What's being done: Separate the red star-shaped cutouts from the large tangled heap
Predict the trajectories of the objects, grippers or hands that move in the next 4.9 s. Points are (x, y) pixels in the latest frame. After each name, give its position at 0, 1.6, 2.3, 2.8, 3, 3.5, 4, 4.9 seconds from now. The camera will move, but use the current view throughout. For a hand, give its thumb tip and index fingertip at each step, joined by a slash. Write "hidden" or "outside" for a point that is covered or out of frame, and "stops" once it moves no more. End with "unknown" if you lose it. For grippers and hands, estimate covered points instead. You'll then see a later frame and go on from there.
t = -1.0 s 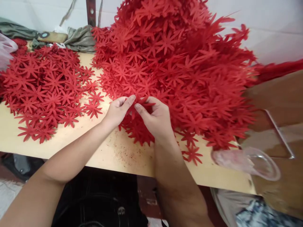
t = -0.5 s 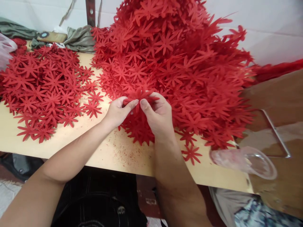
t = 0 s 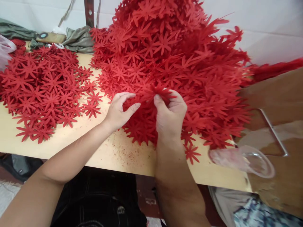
stack of red star-shaped cutouts: (135, 100) (138, 101) (139, 98) (132, 98) (136, 98) (136, 100) (141, 101) (132, 101)
left hand: (142, 104)/(136, 98) (138, 98)/(128, 109) (142, 100)/(139, 98) (129, 96)/(127, 100) (136, 98)/(127, 105) (135, 100)/(133, 101) (146, 102)/(140, 106) (120, 93)/(120, 95)
right hand: (157, 93)/(156, 94) (153, 94)/(152, 96) (138, 100)/(138, 110) unknown

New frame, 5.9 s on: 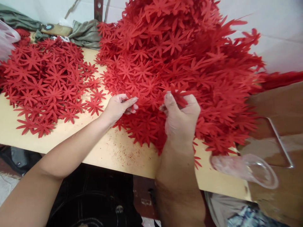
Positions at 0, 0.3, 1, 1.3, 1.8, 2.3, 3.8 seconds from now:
stack of red star-shaped cutouts: (95, 107) (95, 107) (96, 104) (96, 97) (115, 99) (126, 100) (122, 100)
red star-shaped cutout: (174, 95) (185, 95) (207, 90) hidden hidden hidden hidden
left hand: (137, 97)/(134, 102) (143, 108)/(142, 105) (97, 108)/(97, 99) (89, 101)/(94, 99) (116, 92)/(106, 94) (130, 106)/(122, 98) (121, 98)/(116, 103)
right hand: (169, 92)/(170, 95) (182, 90)/(174, 104) (189, 99)/(201, 96) (173, 100)/(212, 88) (119, 104)/(128, 90) (120, 104)/(128, 99) (143, 97)/(146, 97)

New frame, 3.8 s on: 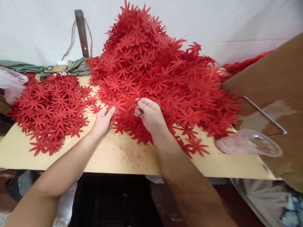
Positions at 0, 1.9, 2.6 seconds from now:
left hand: (117, 107)/(115, 112) (121, 111)/(121, 108) (118, 107)/(118, 109)

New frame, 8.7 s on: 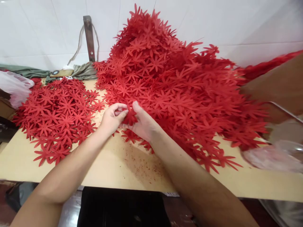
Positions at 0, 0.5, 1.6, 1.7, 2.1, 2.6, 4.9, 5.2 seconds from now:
stack of red star-shaped cutouts: (130, 115) (134, 111) (114, 104) (114, 104) (129, 111) (133, 109) (120, 114) (124, 108)
left hand: (128, 111)/(127, 108) (130, 112)/(127, 110) (116, 105)/(114, 107) (116, 105)/(114, 108) (132, 110)/(123, 115) (137, 114)/(129, 115) (124, 106)/(124, 102) (125, 111)/(122, 105)
right hand: (131, 100)/(121, 111) (130, 113)/(130, 114) (145, 103)/(150, 114) (149, 102)/(151, 109) (137, 109)/(136, 104) (134, 108)/(131, 111) (129, 105)/(128, 111) (132, 104)/(131, 109)

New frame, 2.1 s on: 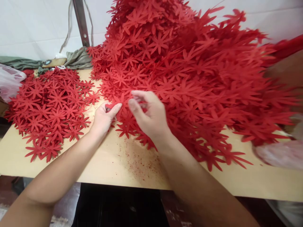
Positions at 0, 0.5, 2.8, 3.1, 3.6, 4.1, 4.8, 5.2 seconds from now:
stack of red star-shaped cutouts: (121, 103) (126, 101) (112, 107) (116, 100) (121, 107) (124, 105) (120, 104) (117, 107)
left hand: (124, 102)/(115, 109) (129, 107)/(121, 108) (116, 98)/(115, 93) (117, 104)/(113, 98) (121, 104)/(115, 105) (126, 103)/(120, 107) (123, 102)/(116, 105) (119, 101)/(111, 103)
right hand: (129, 101)/(129, 96) (127, 100)/(124, 103) (122, 97)/(122, 103) (125, 96)/(124, 101) (138, 88)/(142, 103) (125, 101)/(127, 110) (122, 104)/(122, 109) (120, 106)/(125, 114)

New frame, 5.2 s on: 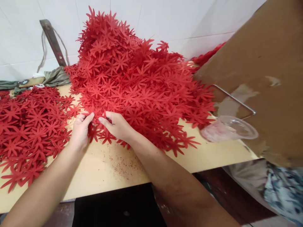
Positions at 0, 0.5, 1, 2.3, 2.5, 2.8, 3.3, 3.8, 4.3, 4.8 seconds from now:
stack of red star-shaped cutouts: (96, 118) (101, 115) (98, 118) (104, 120) (105, 121) (102, 118) (102, 119) (101, 118) (98, 114) (98, 117)
left hand: (96, 113)/(90, 116) (101, 117)/(98, 111) (104, 120)/(101, 118) (105, 117)/(105, 117) (112, 123)/(109, 119) (106, 121)/(105, 120) (101, 120)/(100, 120) (101, 115)/(99, 119) (96, 114)/(93, 117) (95, 117)/(95, 122)
right hand: (98, 117)/(104, 123) (118, 102)/(124, 87) (98, 120)/(98, 115) (103, 114)/(111, 124) (105, 114)/(110, 122) (102, 118)/(102, 114) (109, 110)/(110, 114) (101, 114)/(109, 123) stops

